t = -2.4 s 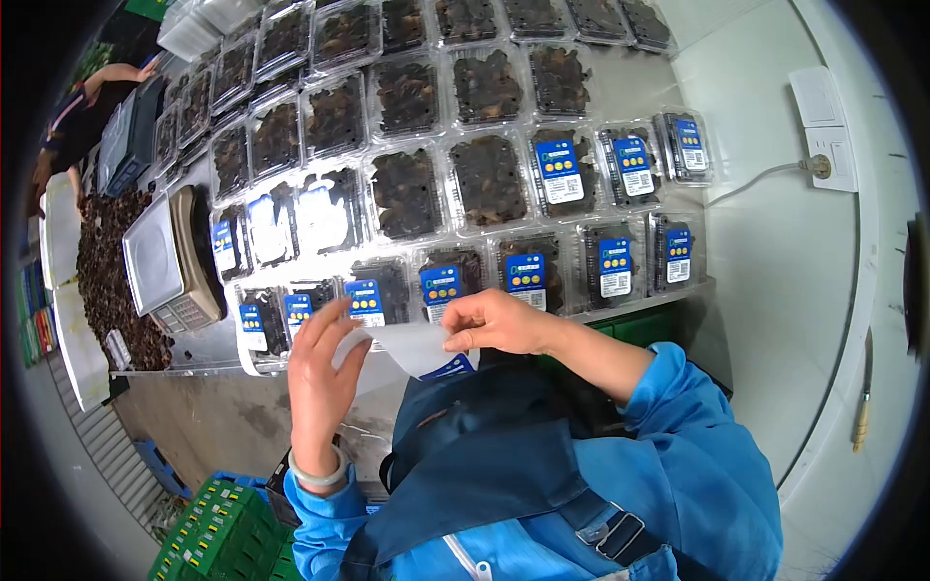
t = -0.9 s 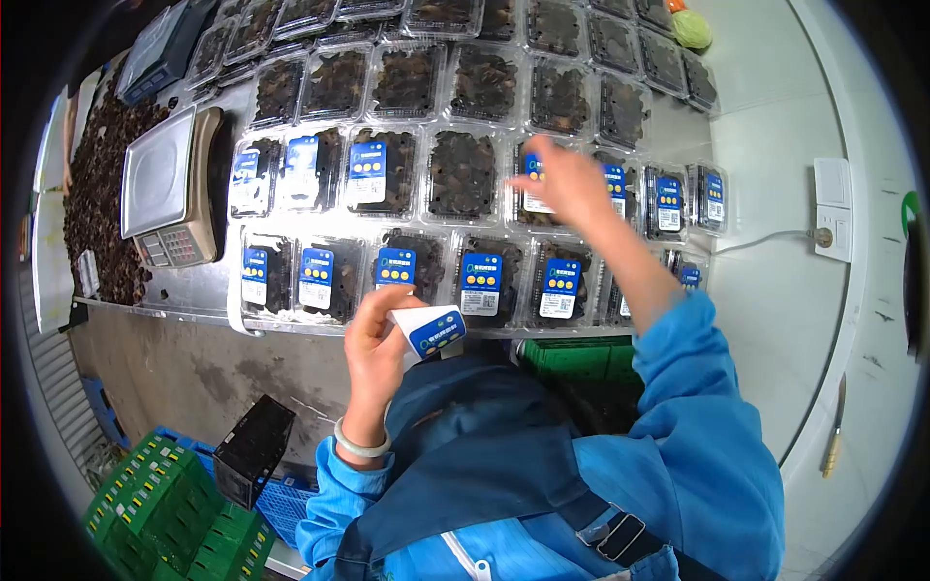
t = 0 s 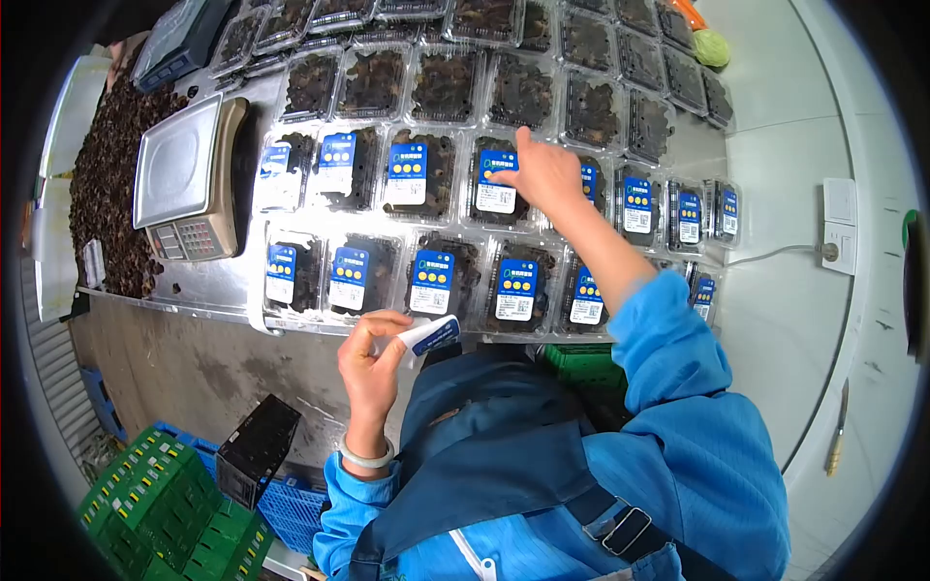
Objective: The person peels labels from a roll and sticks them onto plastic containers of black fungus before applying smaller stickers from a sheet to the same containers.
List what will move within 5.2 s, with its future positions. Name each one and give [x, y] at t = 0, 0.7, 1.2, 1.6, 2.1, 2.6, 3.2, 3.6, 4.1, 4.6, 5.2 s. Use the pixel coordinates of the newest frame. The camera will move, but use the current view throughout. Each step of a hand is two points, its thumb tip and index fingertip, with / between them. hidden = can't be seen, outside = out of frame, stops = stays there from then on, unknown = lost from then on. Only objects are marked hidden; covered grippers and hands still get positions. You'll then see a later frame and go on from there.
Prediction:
backing strip of blue labels: [432, 336] [330, 351] [453, 224] [483, 195] [497, 199] [456, 217] [457, 216] [399, 257] [391, 248] [357, 265] [337, 263]
blue and white product label: [434, 337] [660, 163] [665, 129] [653, 126] stops
blue and white product label: hidden hidden [441, 228] [484, 187] [495, 173] [595, 104] stops
blue and white product label: hidden hidden hidden hidden hidden [451, 206] [462, 192] [518, 81] stops
blue and white product label: hidden hidden hidden hidden hidden hidden hidden [406, 261] [394, 246] [436, 73] [436, 82]
blue and white product label: hidden hidden hidden hidden hidden hidden hidden hidden hidden [369, 277] [342, 260]
left hand: [403, 335]/[400, 332] [259, 351]/[251, 353] [402, 176]/[405, 168] [464, 148]/[464, 129] [451, 186]/[453, 187] [435, 179]/[442, 166] [409, 213]/[399, 220] [376, 233]/[371, 201] [373, 216]/[368, 213] [328, 246]/[316, 258] [316, 243]/[312, 235]
right hand: [493, 181]/[526, 147] [694, 165]/[706, 135] [667, 127]/[671, 112] [658, 121]/[677, 105] [545, 141]/[536, 131] [598, 100]/[609, 97] [486, 160]/[485, 146] [513, 80]/[528, 65] [404, 238]/[397, 217] [435, 70]/[451, 61] [337, 254]/[334, 230]

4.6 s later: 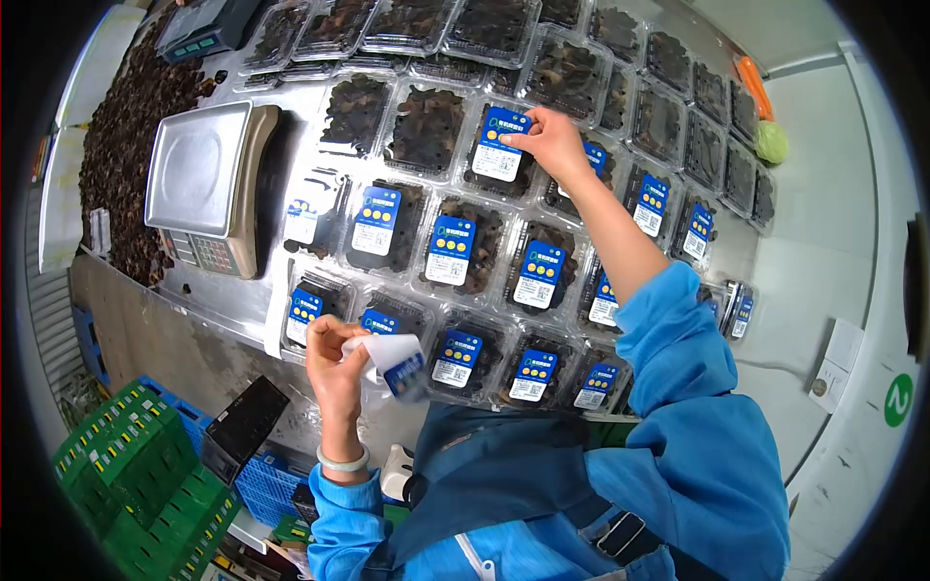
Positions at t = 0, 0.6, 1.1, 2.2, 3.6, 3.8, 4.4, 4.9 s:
backing strip of blue labels: [397, 366] [378, 364] [329, 370] [331, 336] [334, 326] [383, 326] [448, 339] [448, 340]
blue and white product label: [405, 373] [381, 355] [508, 87] [417, 125] stops
blue and white product label: hidden hidden hidden [356, 345] [346, 112] stops
blue and white product label: hidden hidden hidden hidden [340, 326] [385, 320] [578, 62] [573, 60]
left hand: [368, 340]/[356, 352] [356, 335]/[352, 327] [310, 359]/[295, 353] [308, 324]/[307, 313] [314, 321]/[312, 314] [360, 294]/[354, 296] [421, 307]/[422, 288] [407, 312]/[420, 299]
right hand: [501, 141]/[519, 130] [380, 361]/[376, 329] [515, 76]/[528, 60] [342, 209]/[359, 174] [353, 336]/[349, 292] [401, 322]/[403, 304] [580, 59]/[588, 50] [587, 65]/[625, 60]

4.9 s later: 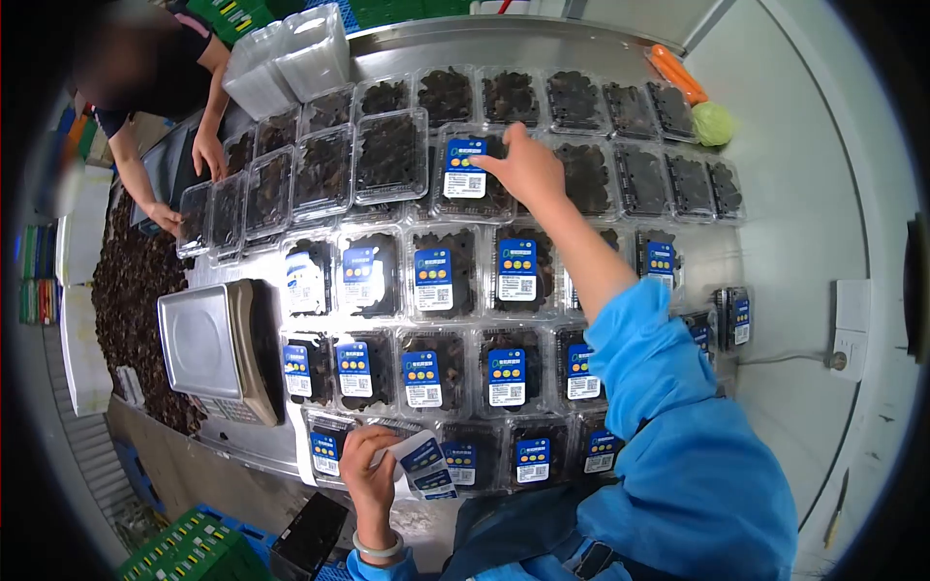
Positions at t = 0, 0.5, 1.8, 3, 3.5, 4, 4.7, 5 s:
backing strip of blue labels: [423, 465] [437, 469] [561, 420] [505, 402] [511, 377] [515, 397] [548, 392] [550, 386]
clear container of black fungus: [472, 174] [544, 188] [701, 262] stops
blue and white product label: [465, 167] [531, 189] [700, 264] stops
blue and white product label: [421, 456] [431, 457] [545, 386] [582, 175] stops
blue and white product label: hidden hidden hidden [493, 388] [657, 163] [643, 178] stops
blue and white product label: hidden hidden hidden hidden hidden [494, 373] [688, 182] [703, 178]
left hand: [385, 450]/[391, 439] [397, 449]/[400, 444] [531, 362]/[531, 362] [478, 357]/[476, 343] [461, 353]/[455, 346] [477, 350]/[482, 345] [509, 350]/[492, 374] [516, 348]/[514, 347]
right hand: [475, 169]/[514, 141] [565, 207]/[587, 207] [566, 392]/[562, 367] [524, 323]/[521, 298] [663, 157]/[665, 153] [644, 177]/[659, 164] [702, 176]/[700, 165] [699, 176]/[701, 166]

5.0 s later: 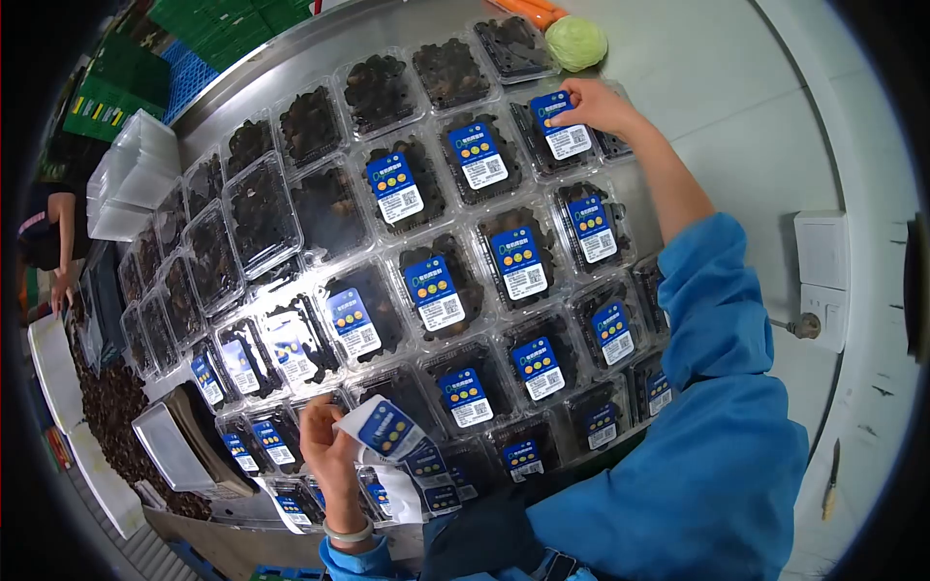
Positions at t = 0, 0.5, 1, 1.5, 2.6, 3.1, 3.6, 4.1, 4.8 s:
backing strip of blue labels: [400, 450] [409, 445] [427, 433] [423, 428] [373, 540] [367, 579] [315, 564] [292, 529] [284, 525]
blue and white product label: [388, 428] [396, 416] [559, 138] [615, 115] [607, 129] stops
white sheet of small stickers: hidden hidden hidden hidden [284, 509] [284, 509] [284, 509] [284, 509] [277, 560]
left hand: [353, 422]/[348, 425] [372, 398]/[366, 387] [382, 405]/[370, 429] [378, 406]/[367, 429] [337, 558]/[324, 551] outside [293, 571]/[297, 570] [275, 528]/[280, 529] [296, 579]/[288, 569]
right hand: [551, 123]/[556, 108] [437, 291]/[437, 259] [592, 120]/[589, 101] [617, 102]/[614, 89] [365, 560]/[367, 547] outside [306, 576]/[292, 562] [320, 560]/[314, 553] outside/[267, 577]

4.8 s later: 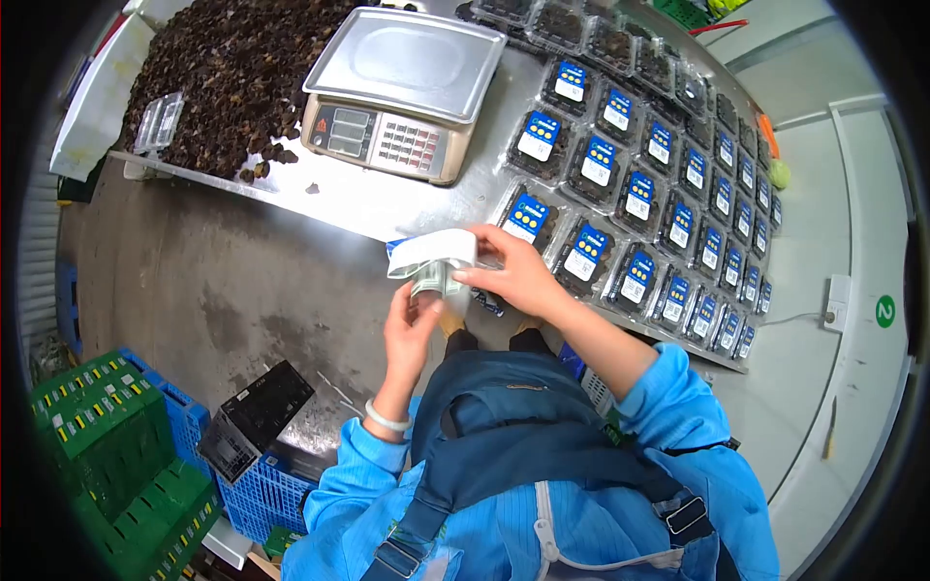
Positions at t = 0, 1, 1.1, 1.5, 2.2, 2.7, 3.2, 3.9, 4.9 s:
white sheet of small stickers: [432, 259] [553, 311] [552, 294] [465, 347] [496, 323] [521, 330] [584, 309] [536, 323] [503, 285]
left hand: [437, 303]/[426, 286] [463, 315]/[464, 297] [460, 325]/[461, 299] [509, 305]/[517, 301] [526, 365]/[534, 349] [547, 395]/[552, 367] [592, 386]/[587, 349] [544, 329]/[544, 308] [509, 283]/[517, 267]
right hand: [460, 276]/[462, 244] [578, 312]/[580, 311] [564, 325]/[572, 323] [520, 364]/[525, 356] [528, 351]/[527, 330] [563, 367]/[557, 368] [610, 362]/[601, 363] [592, 307]/[588, 300] [534, 257]/[531, 257]

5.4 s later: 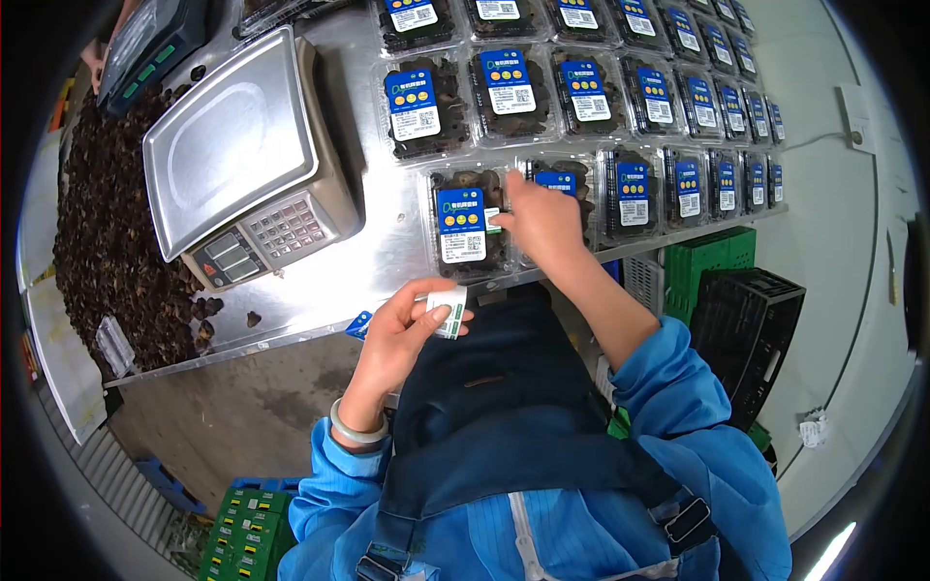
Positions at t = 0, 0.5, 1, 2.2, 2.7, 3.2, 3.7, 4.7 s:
white sheet of small stickers: [446, 312] [441, 296] [398, 252] [537, 246] [599, 254] [631, 251] [660, 236] [709, 229]
small green and white sticker: hidden [452, 277] [448, 94] stops
small green and white sticker: hidden hidden hidden hidden [602, 251] [676, 211] [658, 193] [658, 193]
left hand: [446, 307]/[454, 293] [444, 286]/[430, 299] [396, 224]/[399, 236] [542, 220]/[526, 232] [601, 223]/[594, 229] [626, 227]/[615, 230] [656, 216]/[646, 216] [703, 215]/[703, 211]
right hand: [501, 212]/[516, 199] [458, 267]/[457, 262] [452, 91]/[454, 95] [591, 211]/[584, 220] [613, 244]/[615, 245] [682, 221]/[677, 223] [677, 205]/[672, 208] [704, 191]/[704, 194]

